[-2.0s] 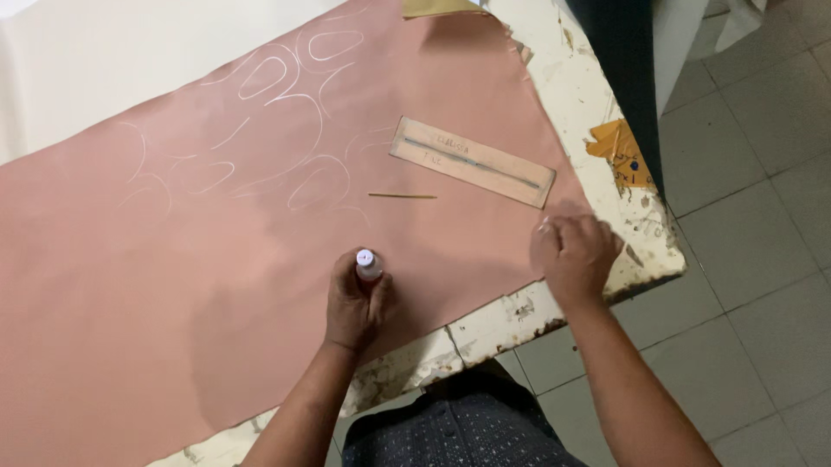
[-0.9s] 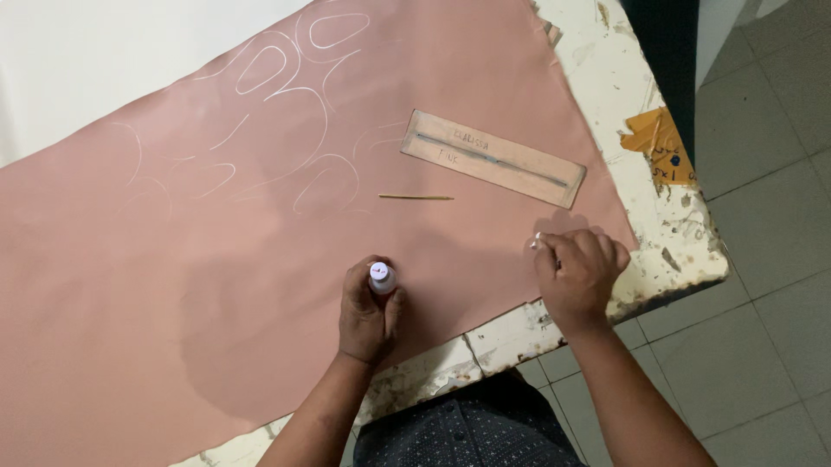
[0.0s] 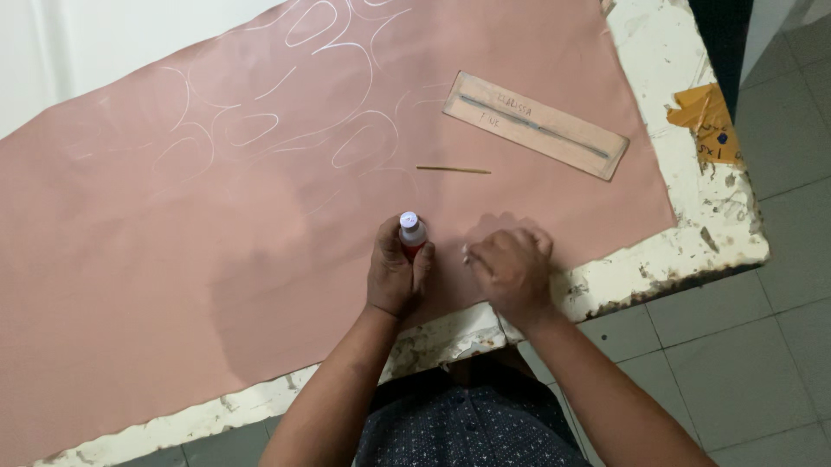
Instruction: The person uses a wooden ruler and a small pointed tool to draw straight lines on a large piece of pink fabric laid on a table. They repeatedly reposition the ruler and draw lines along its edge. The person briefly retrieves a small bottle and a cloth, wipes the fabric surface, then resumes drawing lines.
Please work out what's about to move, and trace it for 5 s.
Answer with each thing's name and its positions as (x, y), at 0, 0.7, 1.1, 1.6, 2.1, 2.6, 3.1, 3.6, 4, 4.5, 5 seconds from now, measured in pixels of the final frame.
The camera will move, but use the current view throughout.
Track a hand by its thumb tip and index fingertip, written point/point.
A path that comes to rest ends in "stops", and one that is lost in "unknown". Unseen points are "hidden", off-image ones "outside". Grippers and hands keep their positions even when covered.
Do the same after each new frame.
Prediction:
small white cloth: (467, 254) (473, 282) (477, 299) (480, 296) (507, 271) (490, 280) (595, 229) (561, 244) (620, 203) (635, 206) (647, 237)
right hand: (469, 253)/(472, 249) (478, 305)/(478, 297) (478, 301)/(478, 297) (483, 305)/(484, 297) (507, 278)/(509, 277) (509, 274)/(511, 270) (589, 234)/(589, 234) (573, 238)/(578, 238) (626, 198)/(624, 203) (638, 208)/(642, 205) (651, 240)/(650, 235)

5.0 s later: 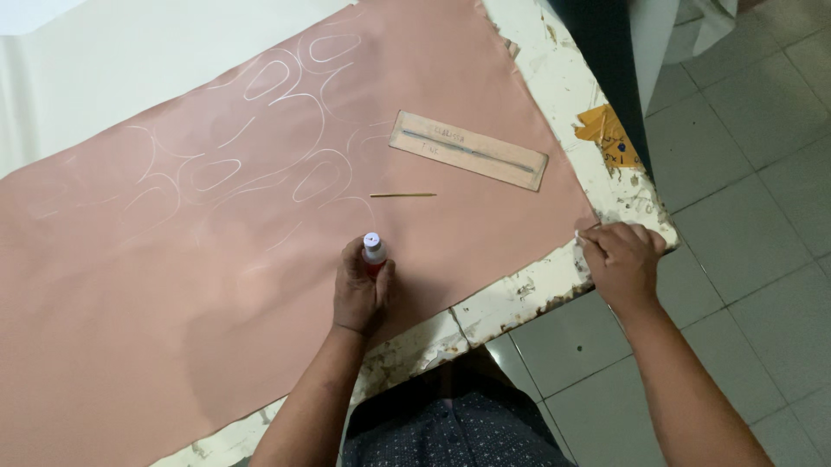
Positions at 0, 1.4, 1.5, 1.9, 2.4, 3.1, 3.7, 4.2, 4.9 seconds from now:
small bottle with red label and white cap: (374, 253) (512, 295) (500, 295) (381, 308) (363, 318) (370, 324) stops
small white cloth: (579, 235) (515, 284) (509, 289) (583, 244) (545, 249) (542, 234) hidden hidden hidden
left hand: (388, 264)/(366, 239) (504, 326)/(537, 293) (491, 323)/(524, 292) (400, 314)/(370, 296) (385, 316)/(359, 300) (391, 324)/(365, 307) stops
right hand: (582, 236)/(582, 232) (527, 282)/(502, 274) (517, 283)/(496, 275) (576, 234)/(575, 228) (542, 246)/(541, 247) (528, 228)/(534, 229) (435, 281)/(440, 281) (445, 302)/(447, 297) (602, 217)/(600, 218)

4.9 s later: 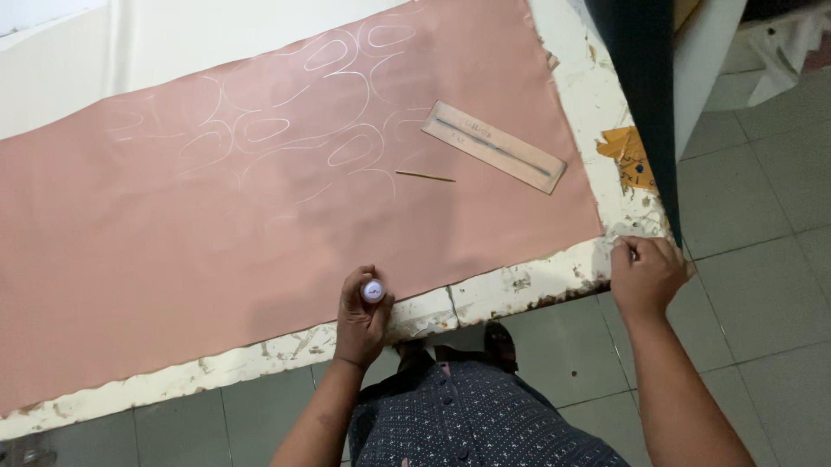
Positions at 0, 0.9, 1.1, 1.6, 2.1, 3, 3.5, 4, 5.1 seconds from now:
small bottle with red label and white cap: (373, 293) (348, 283) (351, 282) (349, 278) (269, 226) stops
small white cloth: hidden (567, 200) (435, 265) (540, 215) (350, 203) (330, 193) stops
left hand: (390, 296)/(372, 275) (369, 284)/(347, 270) (371, 284)/(349, 270) (365, 281)/(341, 266) (287, 225)/(254, 210) (350, 245)/(333, 230) (394, 201)/(384, 177) (391, 213)/(382, 189) (381, 242)/(361, 211)
right hand: (611, 233)/(609, 233) (570, 193)/(573, 197) (428, 274)/(432, 268) (544, 214)/(546, 207) (339, 204)/(343, 188) (431, 256)/(430, 237) (448, 265)/(446, 236) (461, 209)/(462, 174) (413, 167)/(411, 160)

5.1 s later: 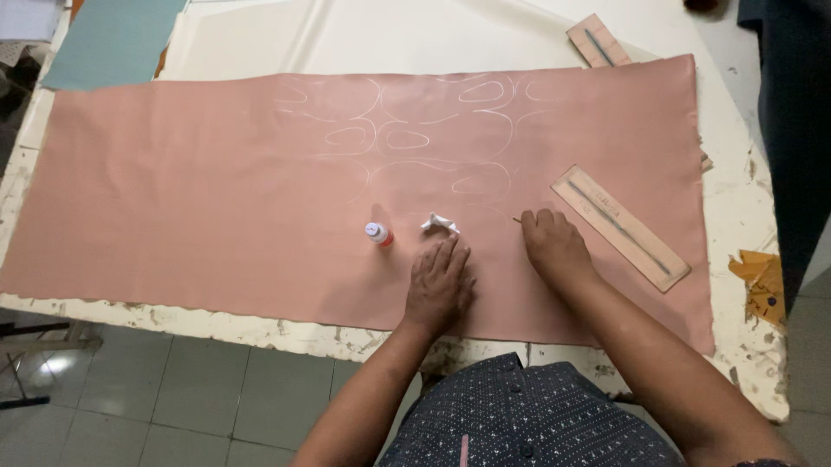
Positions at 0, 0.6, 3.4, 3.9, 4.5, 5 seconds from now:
tan slotted ruler template: (621, 228) (611, 220) (579, 264) (540, 312) (537, 318) (532, 316)
left hand: (472, 282)/(464, 247) (470, 258)/(454, 221) (365, 422)/(317, 389) (464, 334)/(457, 314) (463, 341)/(462, 324) (459, 333)/(457, 322)
right hand: (531, 227)/(530, 220) (617, 241)/(636, 218) (621, 273)/(625, 264) (598, 310)/(605, 292) (615, 336)/(618, 304) (611, 336)/(613, 304)

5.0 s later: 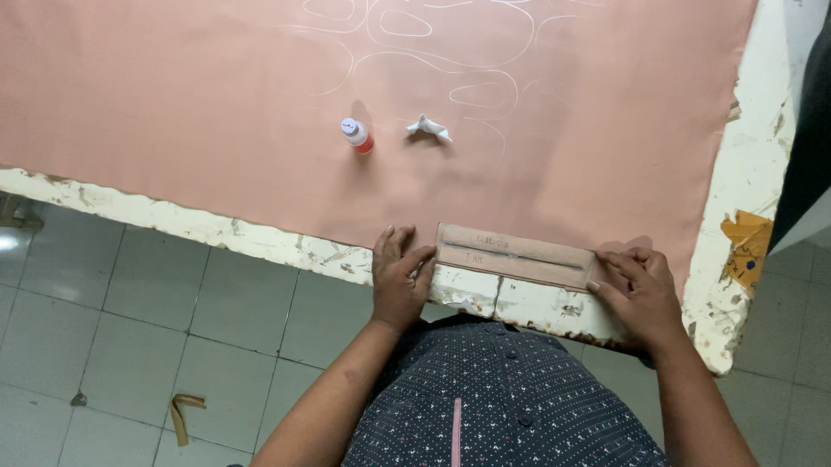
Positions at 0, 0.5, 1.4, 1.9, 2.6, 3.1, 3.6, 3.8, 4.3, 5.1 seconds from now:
thin gold pointed marking tool: hidden hidden hidden hidden hidden (525, 230) (468, 219) (467, 219) (555, 239) (610, 262)
left hand: (432, 263)/(432, 252) (426, 262)/(425, 251) (432, 260)/(419, 236) (434, 261)/(438, 237) (476, 283)/(494, 258) (493, 307)/(508, 261) (495, 307)/(508, 264) (494, 308)/(509, 264) (492, 307)/(517, 261) (500, 299)/(526, 267)
right hand: (590, 287)/(601, 255) (582, 289)/(590, 256) (588, 284)/(596, 251) (587, 284)/(596, 249) (585, 282)/(594, 249) (535, 225)/(528, 222) (472, 221)/(468, 216) (467, 223)/(466, 217) (551, 241)/(553, 237) (608, 262)/(609, 259)

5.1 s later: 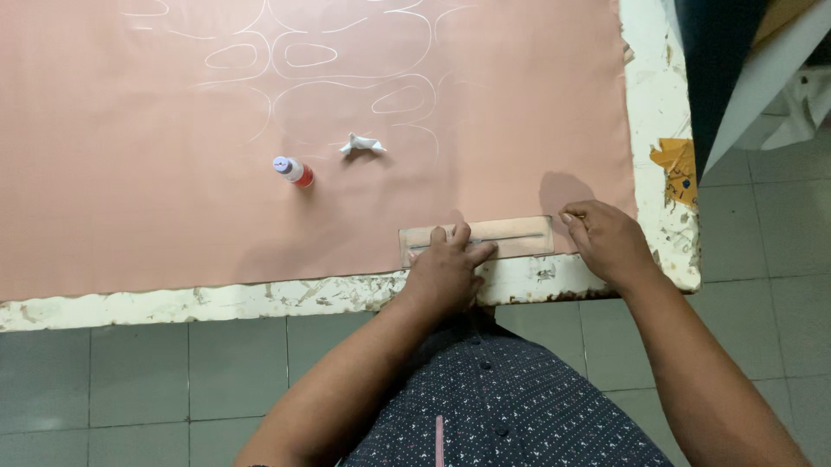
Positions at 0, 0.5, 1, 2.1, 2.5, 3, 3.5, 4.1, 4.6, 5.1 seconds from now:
tan slotted ruler template: (476, 240) (476, 243) (483, 240) (481, 241) (477, 242) (480, 241) (483, 238) (479, 238) (476, 235) (474, 204)
thin gold pointed marking tool: (569, 217) (581, 258) (503, 273) (502, 271) (571, 247) (512, 239) (442, 241) (506, 234) (583, 230) (583, 211)
left hand: (479, 283)/(494, 245) (472, 280)/(493, 251) (483, 251)/(479, 251) (486, 255)/(489, 256) (477, 296)/(485, 253) (472, 305)/(468, 257) (477, 305)/(479, 266) (474, 300)/(468, 256) (393, 251)/(395, 241) (389, 238)/(395, 220)
right hand: (567, 217)/(567, 214) (573, 261)/(574, 255) (493, 276)/(484, 266) (499, 275)/(496, 267) (573, 250)/(570, 244) (513, 244)/(516, 239) (445, 245)/(440, 236) (521, 230)/(513, 230) (562, 233)/(559, 226) (562, 214)/(555, 206)

